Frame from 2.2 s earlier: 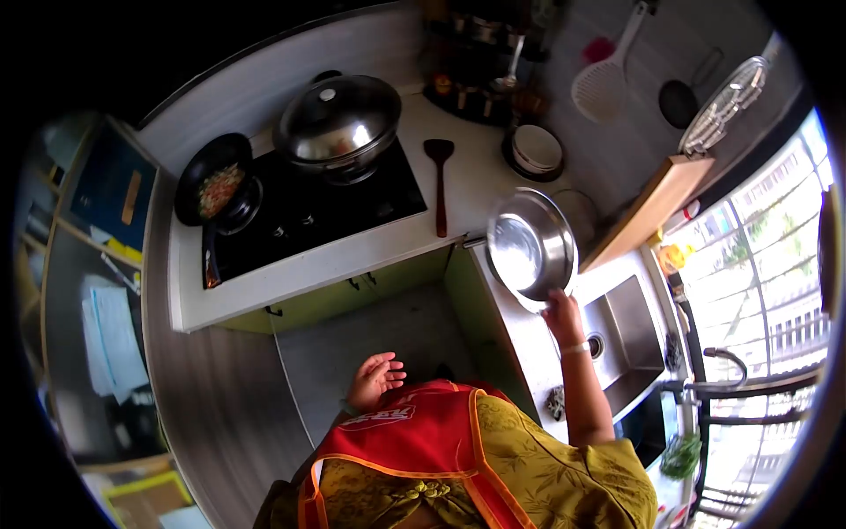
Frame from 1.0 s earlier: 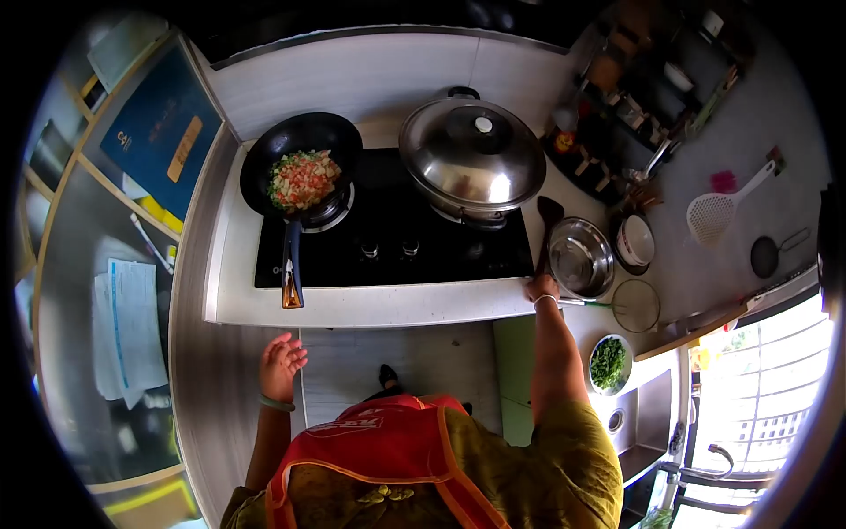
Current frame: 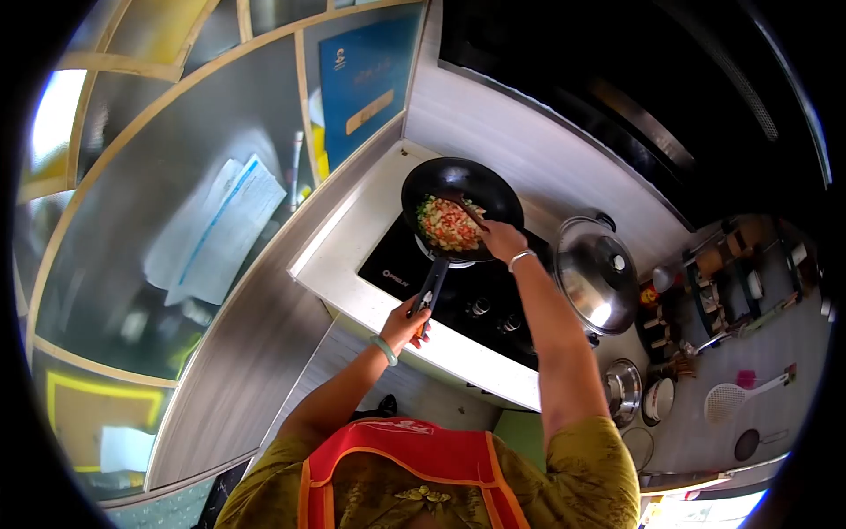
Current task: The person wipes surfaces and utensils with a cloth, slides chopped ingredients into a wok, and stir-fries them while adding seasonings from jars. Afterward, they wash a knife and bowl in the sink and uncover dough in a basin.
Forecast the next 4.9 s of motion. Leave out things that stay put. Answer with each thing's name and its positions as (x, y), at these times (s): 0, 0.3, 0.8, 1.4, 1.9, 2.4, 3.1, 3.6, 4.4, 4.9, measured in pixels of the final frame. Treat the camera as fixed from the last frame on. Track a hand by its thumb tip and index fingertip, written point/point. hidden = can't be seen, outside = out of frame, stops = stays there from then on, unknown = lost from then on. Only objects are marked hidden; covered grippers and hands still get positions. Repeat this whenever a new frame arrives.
dark wooden spatula: (473, 216) (511, 221) (474, 199) (491, 225) (485, 225) (483, 231) (463, 206) (500, 233) (486, 241) (498, 211)
black wok with long handle: (461, 209) (461, 209) (464, 209) (483, 213) (483, 213) (483, 213) (464, 210) (460, 205) (452, 206) (452, 207)
right hand: (485, 231)/(484, 225) (547, 227)/(545, 221) (488, 220)/(492, 217) (517, 240)/(514, 235) (521, 255)/(518, 248) (518, 256)/(517, 251) (495, 211)/(490, 215) (538, 251)/(533, 245) (517, 252)/(515, 249) (522, 219)/(521, 227)

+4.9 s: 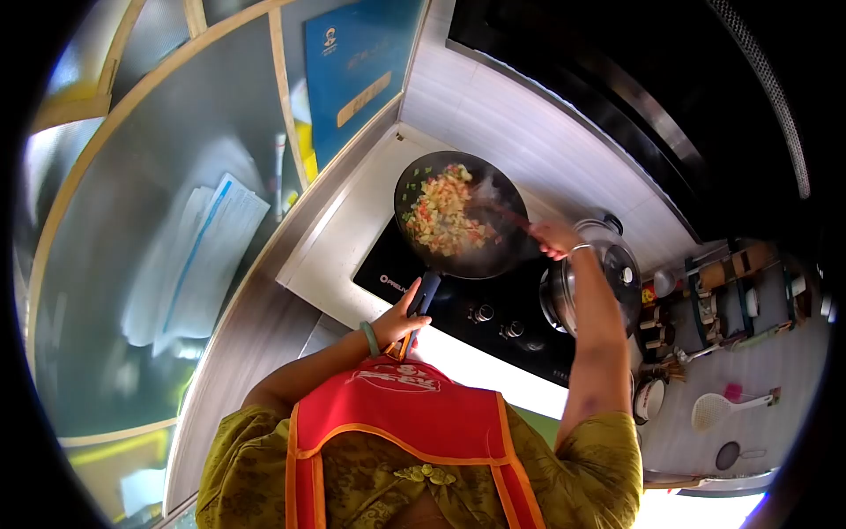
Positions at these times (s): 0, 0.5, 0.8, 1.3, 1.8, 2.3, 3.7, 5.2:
dark wooden spatula: (508, 214) (484, 211) (508, 206) (472, 238) (505, 217) (483, 203) (466, 203) (487, 210)
right hand: (536, 229)/(533, 236) (511, 225)/(505, 214) (536, 230)/(533, 219) (521, 265)/(515, 250) (541, 230)/(546, 244) (518, 212)/(519, 216) (506, 223)/(502, 218) (525, 215)/(528, 219)

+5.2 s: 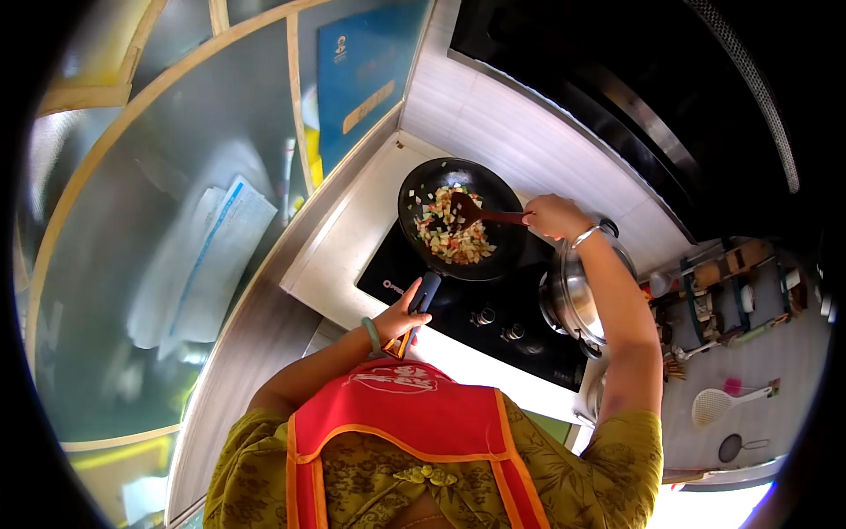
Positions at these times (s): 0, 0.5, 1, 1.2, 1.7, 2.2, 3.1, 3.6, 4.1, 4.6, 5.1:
stainless steel bowl: (604, 395) (604, 395) (604, 395) (604, 395) (604, 395) (604, 395) (598, 389) (604, 395) (638, 411) (609, 509) outside
dark wooden spatula: (489, 214) (518, 197) (485, 271) (487, 229) (476, 243) (479, 267) (479, 267) (479, 267) hidden hidden hidden
black wok with long handle: (463, 218) (461, 218) (464, 221) (465, 220) (467, 221) (478, 227) stops
green-rimmed mesh strainer: hidden hidden (624, 444) (624, 444) (624, 444) (624, 444) (624, 444) (620, 444) (632, 449) outside outside
left hand: (429, 319)/(419, 280) (430, 320)/(420, 281) (428, 318)/(420, 281) (433, 319)/(426, 284) (430, 316)/(425, 286) (443, 326)/(450, 293) (597, 395)/(587, 400) (597, 404)/(595, 405) (626, 423)/(624, 425) (594, 515)/(592, 519) (564, 527)/(560, 528)
right hand: (527, 218)/(530, 222) (546, 210)/(548, 210) (520, 297)/(520, 296) (520, 261)/(519, 258) (477, 291)/(489, 278) (524, 400)/(523, 393) (553, 499)/(551, 495) (592, 426)/(588, 429) (613, 458)/(612, 455) outside outside

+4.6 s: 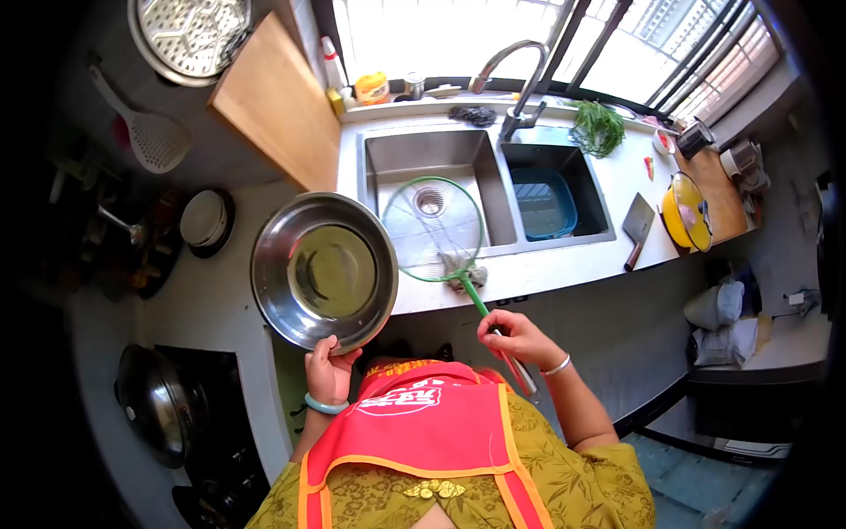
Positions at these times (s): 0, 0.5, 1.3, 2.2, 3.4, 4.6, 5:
stainless steel bowl: (325, 271) (432, 202) (415, 203) stops
green-rimmed mesh strainer: (436, 237) (546, 208) (420, 202) stops
gray cleaning cloth: (467, 276) (467, 276) (467, 276) (460, 266) (430, 156) (521, 184) (431, 240)
cleaver with wooden handle: (637, 225) (637, 225) (637, 225) (637, 226) (507, 197) (512, 168) (522, 149)
left hand: (330, 337)/(337, 336) (417, 229)/(422, 228) (398, 216)/(387, 214) (480, 272)/(454, 250) (438, 155)/(428, 156) (527, 191)/(525, 179) (425, 219)/(418, 216)
right hand: (484, 340)/(482, 336) (537, 286)/(533, 282) (476, 217)/(474, 217) (630, 252)/(630, 254) (566, 237)/(559, 229) (549, 215)/(552, 213) (564, 206)/(566, 194)

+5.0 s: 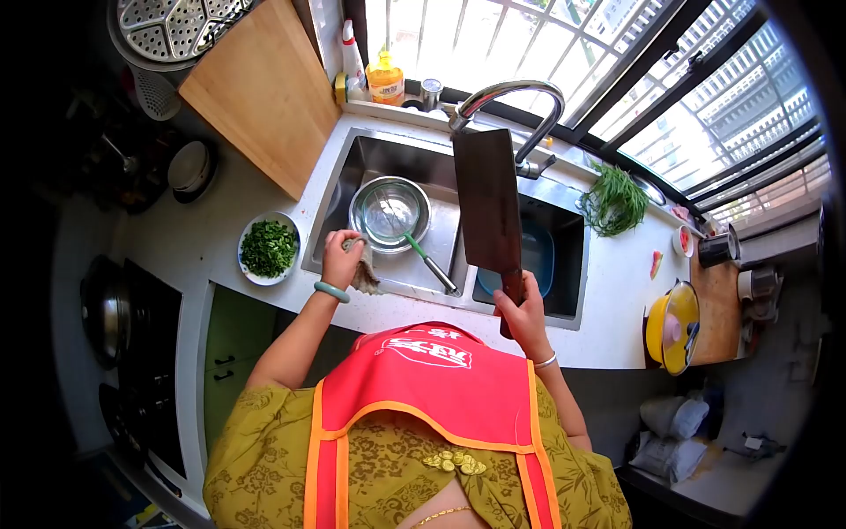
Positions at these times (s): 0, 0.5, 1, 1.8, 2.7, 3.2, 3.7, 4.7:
gray cleaning cloth: (362, 267) (371, 288) (471, 234) (454, 252) (376, 240) (409, 242) (497, 306) (589, 294)
cleaver with wooden handle: (488, 208) (466, 235) (438, 229) (444, 250) (456, 262) (608, 272) (610, 172) (584, 160)
left hand: (361, 246)/(357, 239) (374, 295)/(366, 284) (460, 246)/(473, 215) (451, 261)/(455, 239) (378, 231)/(384, 225) (402, 234)/(408, 228) (484, 299)/(484, 289) (586, 294)/(576, 291)
right hand: (497, 293)/(507, 280) (481, 301)/(482, 293) (470, 317)/(468, 299) (474, 332)/(459, 302) (469, 345)/(462, 316) (585, 333)/(597, 305) (611, 194)/(604, 188) (571, 307)/(569, 287)

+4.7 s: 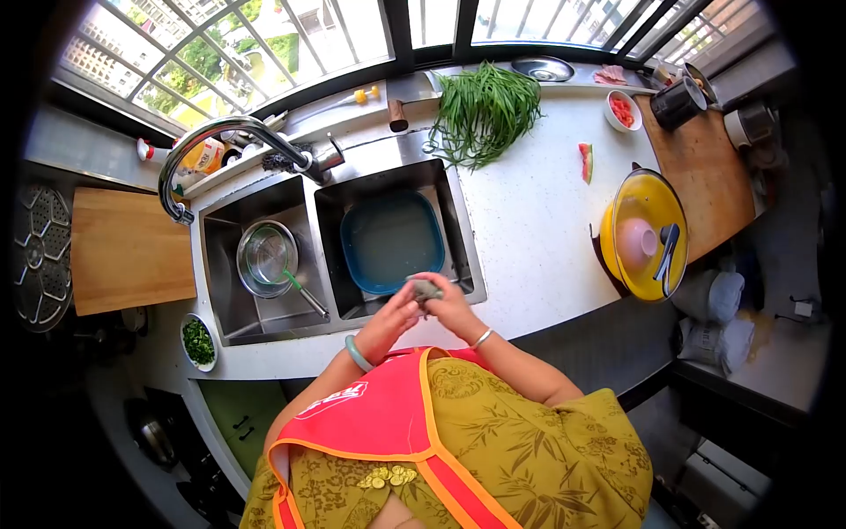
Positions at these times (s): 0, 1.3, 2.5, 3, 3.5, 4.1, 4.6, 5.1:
gray cleaning cloth: (424, 291) (456, 235) (239, 454) (229, 464) (200, 441) (155, 362) (162, 357) (196, 398)
left hand: (410, 299)/(418, 287) (328, 347)/(336, 339) (243, 453)/(240, 443) (230, 463)/(228, 460) (198, 444)/(196, 436) (158, 377)/(156, 368) (179, 376)/(179, 371) (186, 413)/(192, 401)
right hand: (425, 303)/(415, 278) (469, 246)/(462, 226) (233, 457)/(231, 449) (176, 369)/(174, 367) (177, 351)/(177, 351) (159, 359)/(152, 354) (173, 362)/(165, 362) (191, 395)/(197, 393)

